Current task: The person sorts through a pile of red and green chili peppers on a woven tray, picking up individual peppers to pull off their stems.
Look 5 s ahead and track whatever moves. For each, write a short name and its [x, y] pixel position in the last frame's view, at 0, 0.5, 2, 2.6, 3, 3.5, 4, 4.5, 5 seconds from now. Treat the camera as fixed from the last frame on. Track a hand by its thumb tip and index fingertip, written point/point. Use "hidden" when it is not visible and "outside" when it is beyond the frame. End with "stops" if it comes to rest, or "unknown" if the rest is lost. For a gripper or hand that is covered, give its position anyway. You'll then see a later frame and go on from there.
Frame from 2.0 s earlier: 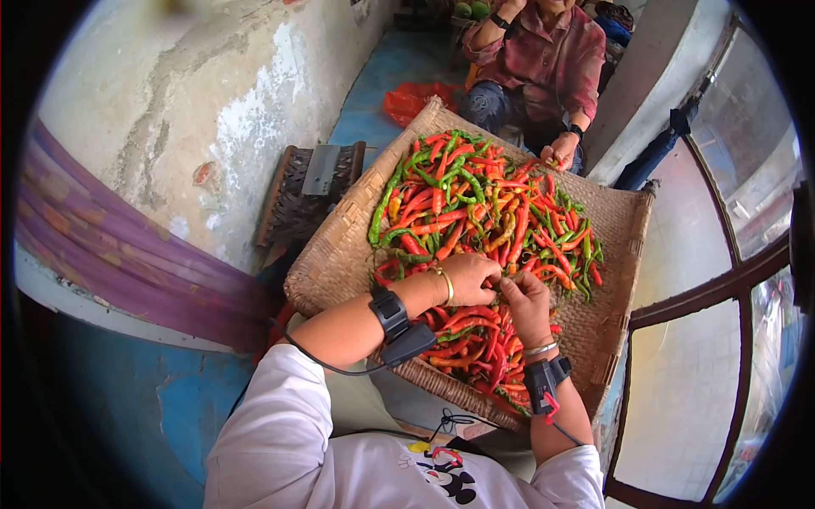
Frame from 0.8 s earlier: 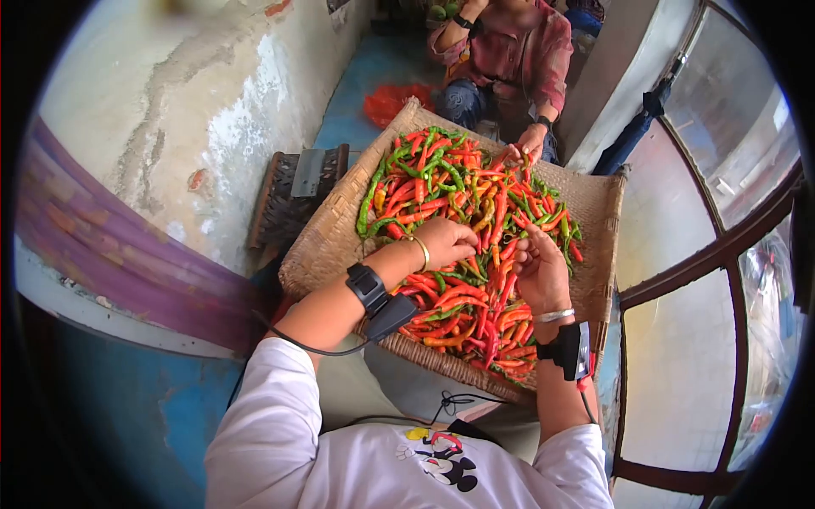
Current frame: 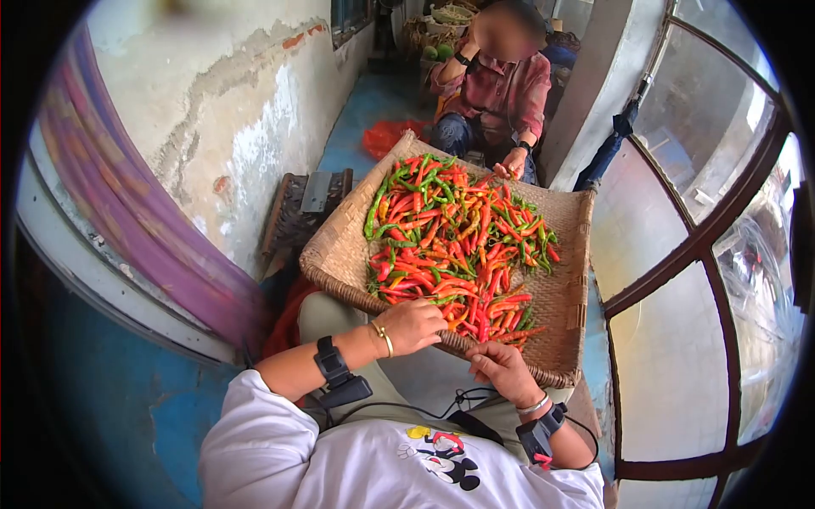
left hand: [439, 342]/[444, 329] [430, 347]/[436, 321] [429, 346]/[432, 322] [430, 346]/[435, 321] [450, 278]/[445, 266] [457, 206]/[461, 200] [457, 211]/[455, 208] [491, 268]/[489, 264] [489, 271]/[491, 259]
right hand: [475, 359]/[467, 357] [473, 367]/[467, 363] [531, 357]/[532, 351] [524, 336]/[532, 335] [479, 288]/[487, 284] [473, 295]/[475, 294] [478, 287]/[481, 286] [483, 279]/[486, 271] [500, 267]/[497, 263]

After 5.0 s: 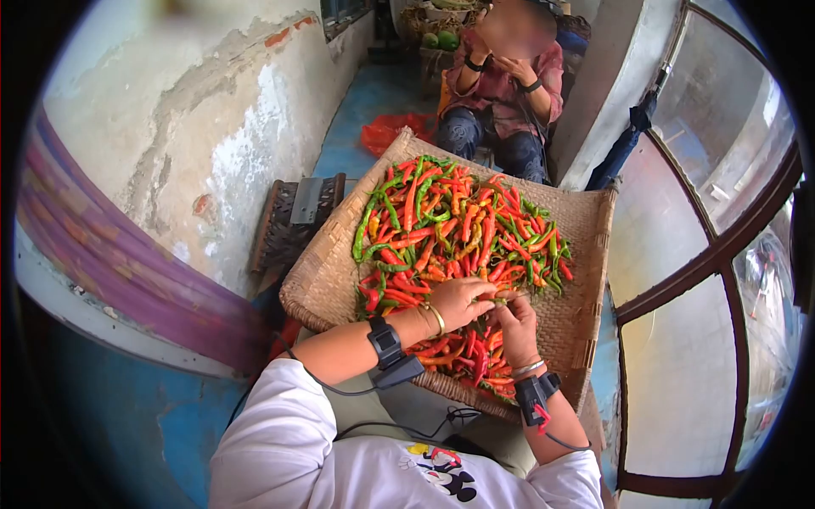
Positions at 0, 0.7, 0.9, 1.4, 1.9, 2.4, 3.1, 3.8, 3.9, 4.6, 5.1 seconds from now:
green chili pepper: [498, 300] [489, 304] [486, 288] [489, 302] [497, 309] hidden hidden hidden hidden hidden hidden
slender red chili pepper: hidden hidden hidden hidden hidden hidden hidden [491, 304] [491, 292] [504, 286] [490, 293]
left hand: [488, 306]/[491, 291] [484, 313]/[484, 302] [481, 297]/[479, 284] [481, 309]/[485, 295] [480, 272]/[475, 270] [465, 292]/[463, 287] [469, 310]/[469, 306] [471, 314]/[470, 306] [472, 309]/[474, 295] [486, 307]/[491, 292] [479, 307]/[478, 297]
right hand: [500, 303]/[498, 297] [507, 298]/[498, 297] [499, 302]/[493, 297] [511, 295]/[504, 299] [529, 288]/[523, 295] [524, 290]/[516, 286] [483, 320]/[482, 311] [488, 317]/[484, 310] [492, 308]/[490, 302] [529, 290]/[515, 288] [511, 290]/[505, 295]

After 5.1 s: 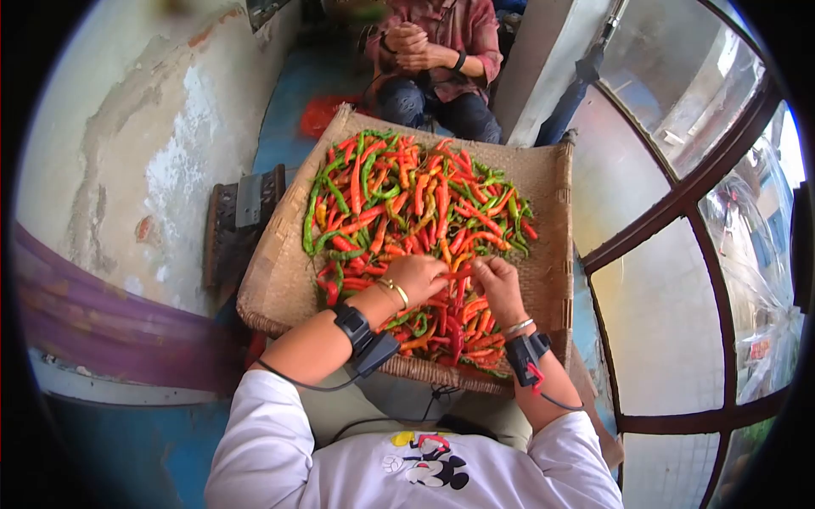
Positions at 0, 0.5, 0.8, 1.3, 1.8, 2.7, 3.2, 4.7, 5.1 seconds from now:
slender red chili pepper: [458, 274] [500, 193] [500, 193] [500, 193] [500, 193] [500, 193] hidden hidden hidden
orange-red chili pepper: hidden hidden hidden hidden [436, 292] [460, 279] [520, 208] stops
left hand: [446, 283]/[443, 272] [436, 282]/[424, 274] [432, 306]/[426, 293] [420, 309]/[417, 299] [423, 305]/[418, 296] [442, 286]/[450, 269] [434, 288]/[433, 273] [524, 95]/[515, 32] [493, 197]/[493, 179]
right hand: [478, 260]/[472, 267] [534, 239]/[525, 237] [454, 293]/[452, 284] [441, 316]/[438, 298] [448, 292]/[448, 288] [481, 265]/[480, 272] [524, 244]/[515, 239] [449, 312]/[450, 305] [443, 325]/[446, 311]

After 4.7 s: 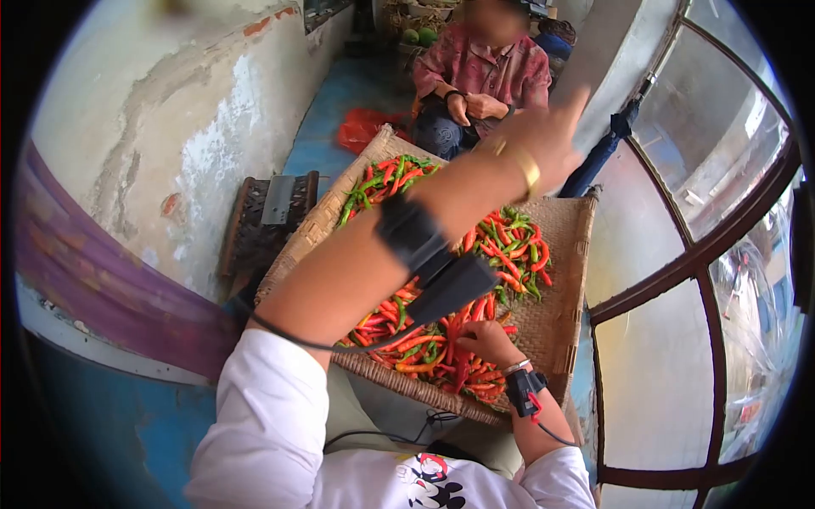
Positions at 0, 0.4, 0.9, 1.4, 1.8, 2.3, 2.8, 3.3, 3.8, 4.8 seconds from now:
small dark red chili pepper: hidden hidden hidden [473, 316] [479, 308] [549, 274] stops
left hand: [569, 153]/[570, 93] [524, 242]/[526, 225] [454, 339]/[456, 332] [472, 325]/[471, 314] [476, 307]/[464, 310] [439, 267]/[435, 263] [414, 249]/[411, 228] [436, 308]/[444, 301] [434, 319]/[438, 307] [434, 317]/[442, 312]
right hand: [460, 343]/[462, 336] [453, 355]/[457, 342] [457, 360]/[458, 339] [476, 319]/[474, 325] [486, 311]/[484, 322] [522, 295]/[516, 290] [483, 311]/[478, 308] [471, 335]/[471, 329] [470, 335]/[471, 329] [462, 332]/[464, 323]

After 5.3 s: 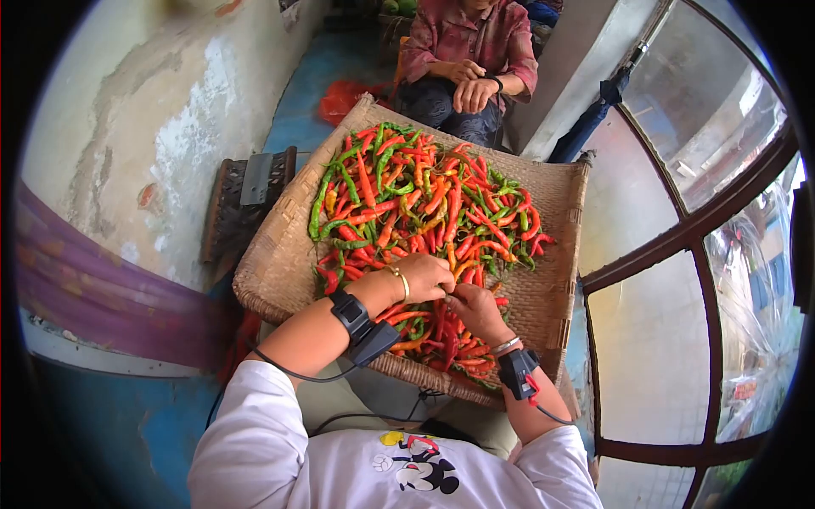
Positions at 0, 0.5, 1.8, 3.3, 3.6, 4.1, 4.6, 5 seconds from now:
thin dark green chili pepper: [446, 291] [453, 282] [548, 249] stops
orange and green chili pepper: hidden hidden hidden [463, 280] [470, 287] [457, 335] [505, 306] hidden
left hand: [441, 296]/[445, 291] [456, 287]/[459, 276] [427, 279]/[432, 273] [452, 295]/[446, 283] [448, 297]/[451, 288] [428, 344]/[429, 352] [419, 312]/[426, 310] [420, 315]/[426, 315]
right hand: [449, 299]/[452, 294] [469, 277]/[464, 294] [446, 302]/[448, 292] [465, 274]/[454, 279] [488, 280]/[474, 286] [466, 330]/[452, 330] [498, 300]/[489, 294] [473, 292]/[467, 289]

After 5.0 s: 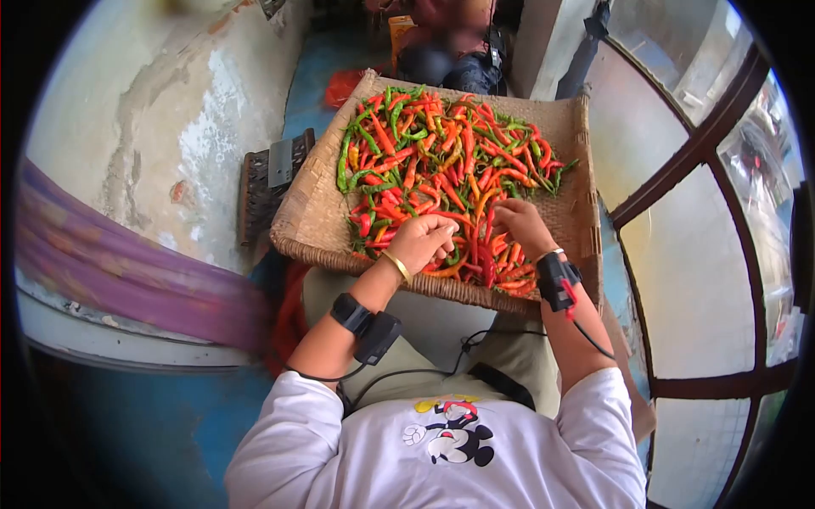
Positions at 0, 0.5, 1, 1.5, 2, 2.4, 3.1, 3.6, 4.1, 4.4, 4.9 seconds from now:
plump red chili pepper: hidden hidden hidden [477, 218] [480, 210] [481, 202] [545, 145] stops
long red chili pepper: hidden hidden hidden hidden hidden hidden hidden hidden [468, 227] [471, 207] [481, 194]
left hand: [450, 227]/[456, 229] [457, 239]/[451, 234] [459, 251]/[457, 244] [477, 231]/[468, 225] [477, 226]/[471, 214] [477, 213]/[476, 210] [465, 211]/[460, 209] [451, 239]/[453, 228] [461, 231]/[464, 225] [462, 210]/[470, 197] [471, 206]/[466, 200]
right hand: [498, 208]/[493, 209] [480, 250]/[491, 244] [472, 261]/[483, 249] [484, 213]/[487, 217] [494, 194]/[488, 202] [500, 189]/[495, 196] [548, 182]/[534, 180] [470, 253]/[472, 242] [467, 244]/[473, 242] [472, 216]/[473, 221] [501, 186]/[488, 182]

